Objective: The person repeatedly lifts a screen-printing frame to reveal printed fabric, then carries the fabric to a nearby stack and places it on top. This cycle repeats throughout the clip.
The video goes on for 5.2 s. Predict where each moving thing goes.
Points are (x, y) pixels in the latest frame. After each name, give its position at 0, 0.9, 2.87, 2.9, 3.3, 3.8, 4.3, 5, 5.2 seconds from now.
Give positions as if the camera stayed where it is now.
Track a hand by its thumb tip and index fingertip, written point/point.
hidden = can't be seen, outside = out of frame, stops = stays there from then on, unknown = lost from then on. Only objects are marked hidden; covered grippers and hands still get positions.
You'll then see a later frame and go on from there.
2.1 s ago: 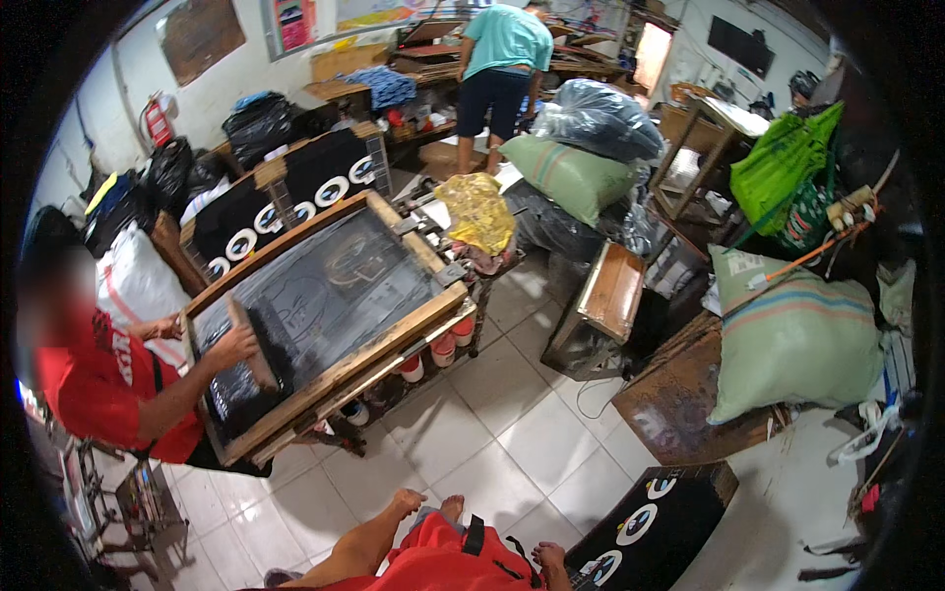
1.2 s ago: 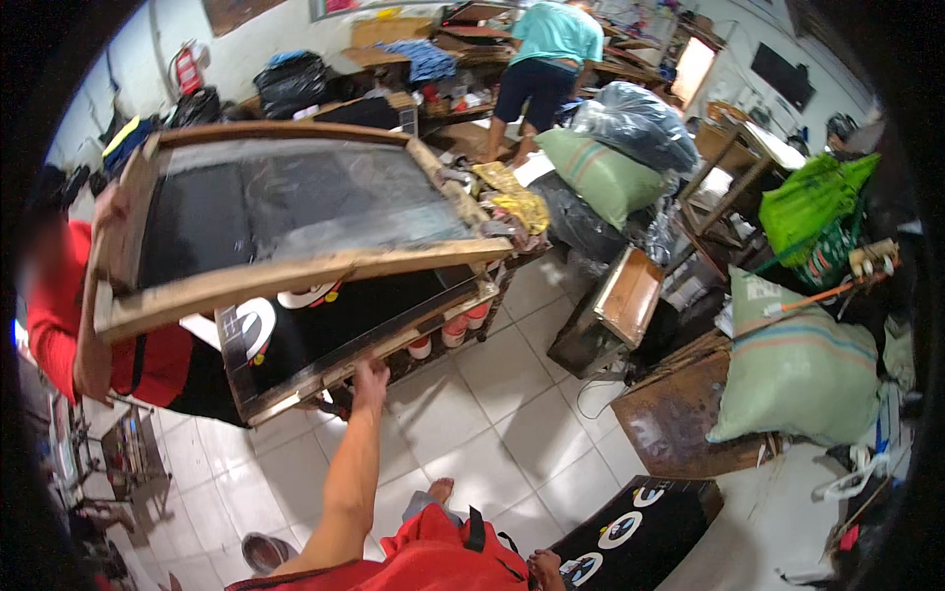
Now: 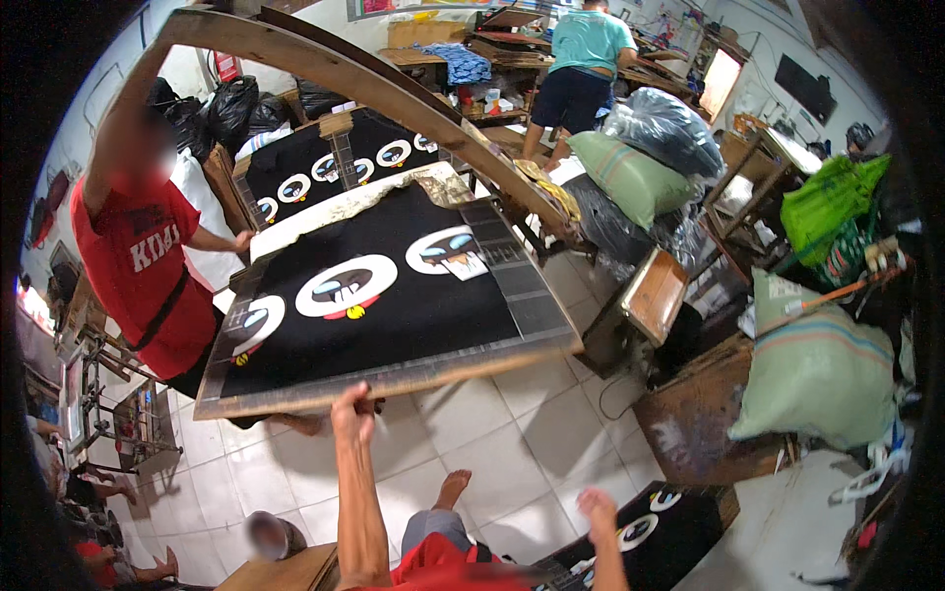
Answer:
board with black cat-print fabric: (369, 293) (675, 499) (731, 570) (731, 571) (735, 569) (730, 567) (727, 575) (573, 565) (536, 584)
left hand: (359, 385)/(355, 389) (472, 518)/(512, 523) (548, 446)/(582, 467) (548, 447)/(583, 467) (550, 444)/(584, 466) (558, 444)/(587, 468) (573, 448)/(598, 472) (395, 451)/(387, 452) (377, 461)/(370, 459)
right hand: (587, 498)/(586, 494) outside unknown

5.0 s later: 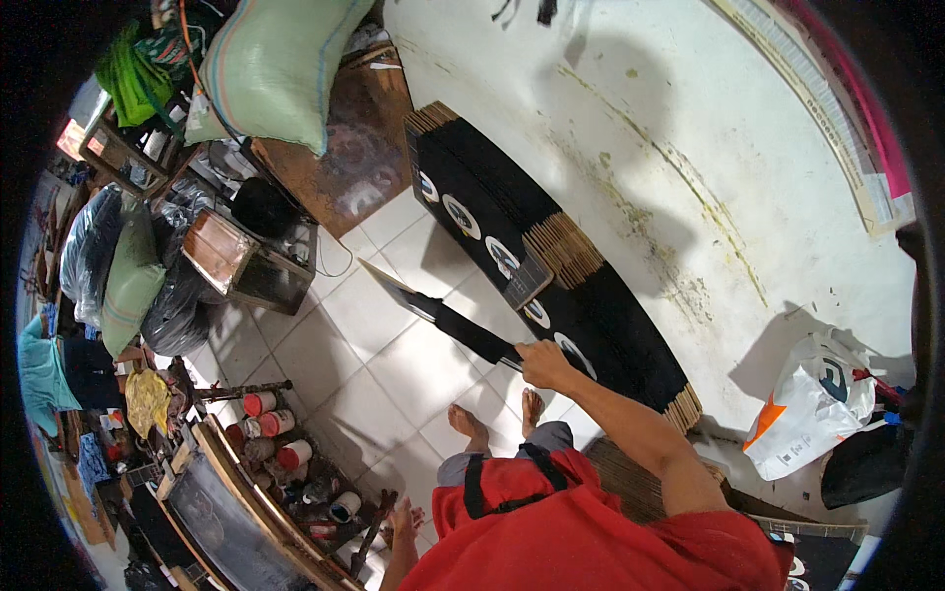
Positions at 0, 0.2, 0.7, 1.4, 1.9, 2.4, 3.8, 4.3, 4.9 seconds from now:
board with black cat-print fabric: (461, 329) (510, 342) (577, 354) (584, 345) (586, 345) (586, 347) (590, 349) (587, 356) (552, 338)
left hand: (403, 498)/(410, 501) (416, 514)/(420, 517) (458, 466)/(455, 467) (465, 499)/(465, 501) (465, 506)/(463, 508) (466, 502)/(464, 503) (463, 505)/(461, 506) (470, 511)/(472, 511) (418, 487)/(422, 484)
right hand: (525, 365)/(524, 355) (557, 383)/(559, 373) (598, 387)/(598, 381) (603, 367)/(605, 363) (605, 365)/(607, 361) (612, 362)/(613, 355) (620, 377)/(623, 369) (622, 362)/(624, 355) (571, 358)/(577, 346)

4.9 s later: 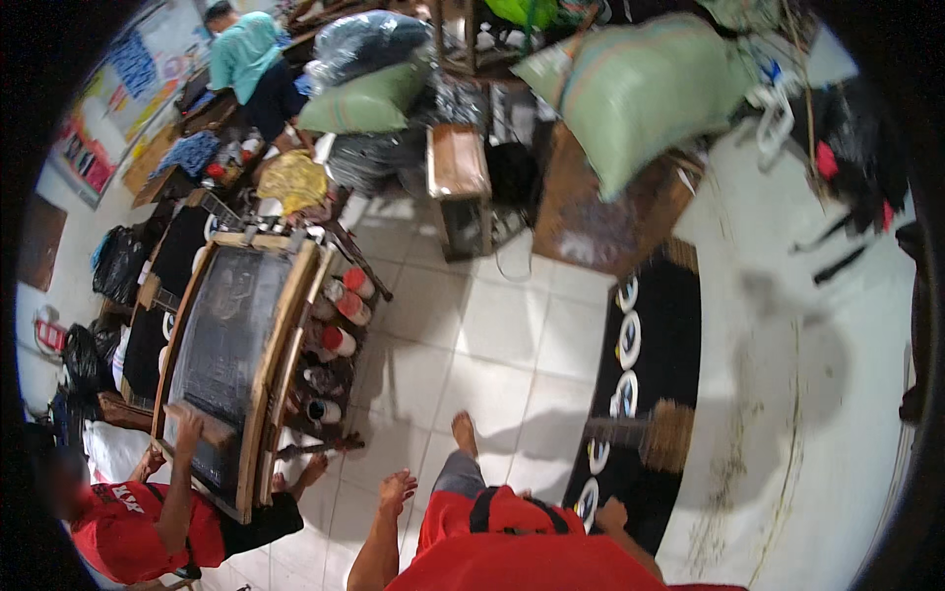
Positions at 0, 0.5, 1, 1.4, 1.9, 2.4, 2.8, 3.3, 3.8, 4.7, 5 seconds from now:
board with black cat-print fabric: hidden hidden (247, 368) (244, 362) (214, 358) (369, 417) (503, 324) (582, 254) (629, 240) (635, 230) (636, 233)
left hand: (405, 469)/(407, 470) (393, 392)/(396, 397) (255, 368)/(260, 359) (279, 390)/(288, 382) (252, 388)/(253, 392) (431, 540)/(421, 532) (460, 484)/(459, 465) (418, 372)/(464, 353) (409, 328)/(457, 315) (415, 306)/(464, 297) (416, 311)/(465, 301)
right hand: (597, 508)/(608, 505) (567, 447)/(569, 450) (589, 413)/(593, 420) (539, 374)/(542, 376) (558, 370)/(557, 373) (581, 297)/(570, 314) (733, 350)/(721, 352) (836, 385)/(855, 389) (861, 236)/(853, 212) (871, 269)/(863, 242) (866, 272)/(858, 247)

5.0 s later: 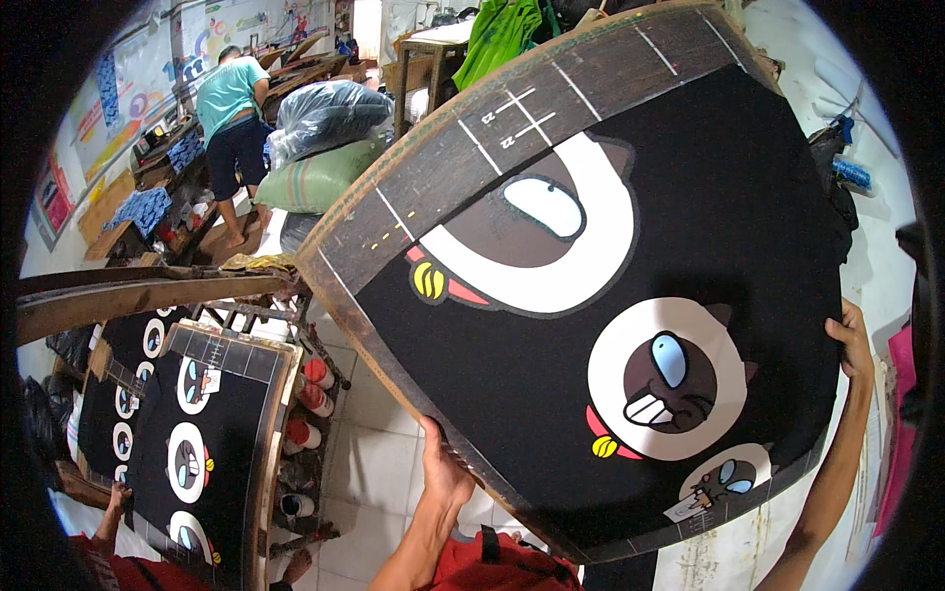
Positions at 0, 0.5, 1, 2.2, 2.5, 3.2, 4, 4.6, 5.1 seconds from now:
board with black cat-print fabric: (635, 332) (637, 343) (526, 409) (589, 418) (592, 409) stops
left hand: (420, 420)/(461, 403) (421, 416)/(463, 401) (388, 451)/(393, 463) (447, 549)/(441, 558) (449, 528)/(443, 539) (455, 513)/(448, 523) (399, 498)/(397, 504) (404, 544)/(403, 545) (431, 582)/(429, 584)
right hand: (826, 322)/(817, 299) (825, 326)/(815, 302) (592, 405)/(606, 400) (616, 410)/(622, 409) (615, 404)/(620, 402) (617, 401)/(624, 400) (559, 544)/(567, 547) (562, 531)/(564, 535) (585, 561)/(586, 568)

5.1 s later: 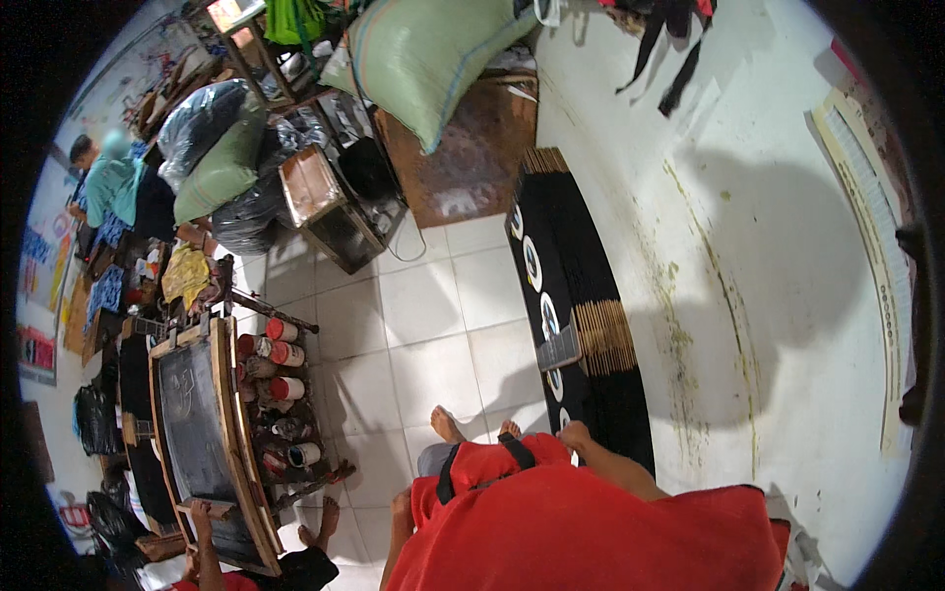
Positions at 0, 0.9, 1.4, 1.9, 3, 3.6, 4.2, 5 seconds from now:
board with black cat-print fabric: hidden hidden hidden hidden (203, 448) (241, 472) (317, 310) (268, 269)
left hand: (413, 487)/(414, 489) (399, 467)/(401, 463) (366, 450)/(371, 452) (357, 448)/(362, 450) (242, 455)/(248, 453) (324, 524)/(326, 532) (338, 468)/(344, 448) (279, 382)/(319, 348)
right hand: (557, 434)/(561, 442) (533, 409)/(538, 408) (486, 391)/(488, 392) (512, 406)/(519, 407) (466, 368)/(470, 366) (403, 292)/(408, 291) (598, 266)/(590, 271) unknown

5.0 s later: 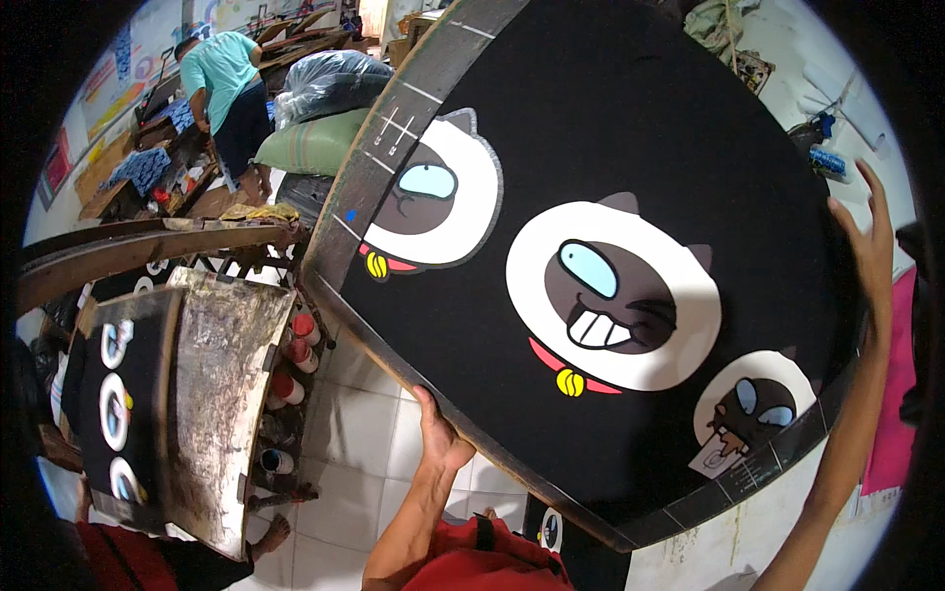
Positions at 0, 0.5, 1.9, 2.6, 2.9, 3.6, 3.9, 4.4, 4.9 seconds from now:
board with black cat-print fabric: (602, 288) (617, 310) (566, 523) (578, 528) (578, 527) (579, 527) (580, 527) (591, 524) (596, 534)
left hand: (415, 390)/(464, 373) (420, 377)/(470, 368) (423, 505)/(414, 501) (406, 544)/(398, 541) (418, 534)/(406, 531) (419, 537)/(407, 533) (414, 540)/(403, 537) (415, 534)/(405, 532) (407, 485)/(402, 484)
right hand: (841, 205)/(860, 168) (825, 281)/(813, 244) (566, 555)/(572, 551) (582, 556)/(584, 555) (583, 559)/(585, 558) (584, 560)/(590, 558) (586, 560)/(592, 558) (584, 548)/(595, 543) (544, 556)/(554, 549)

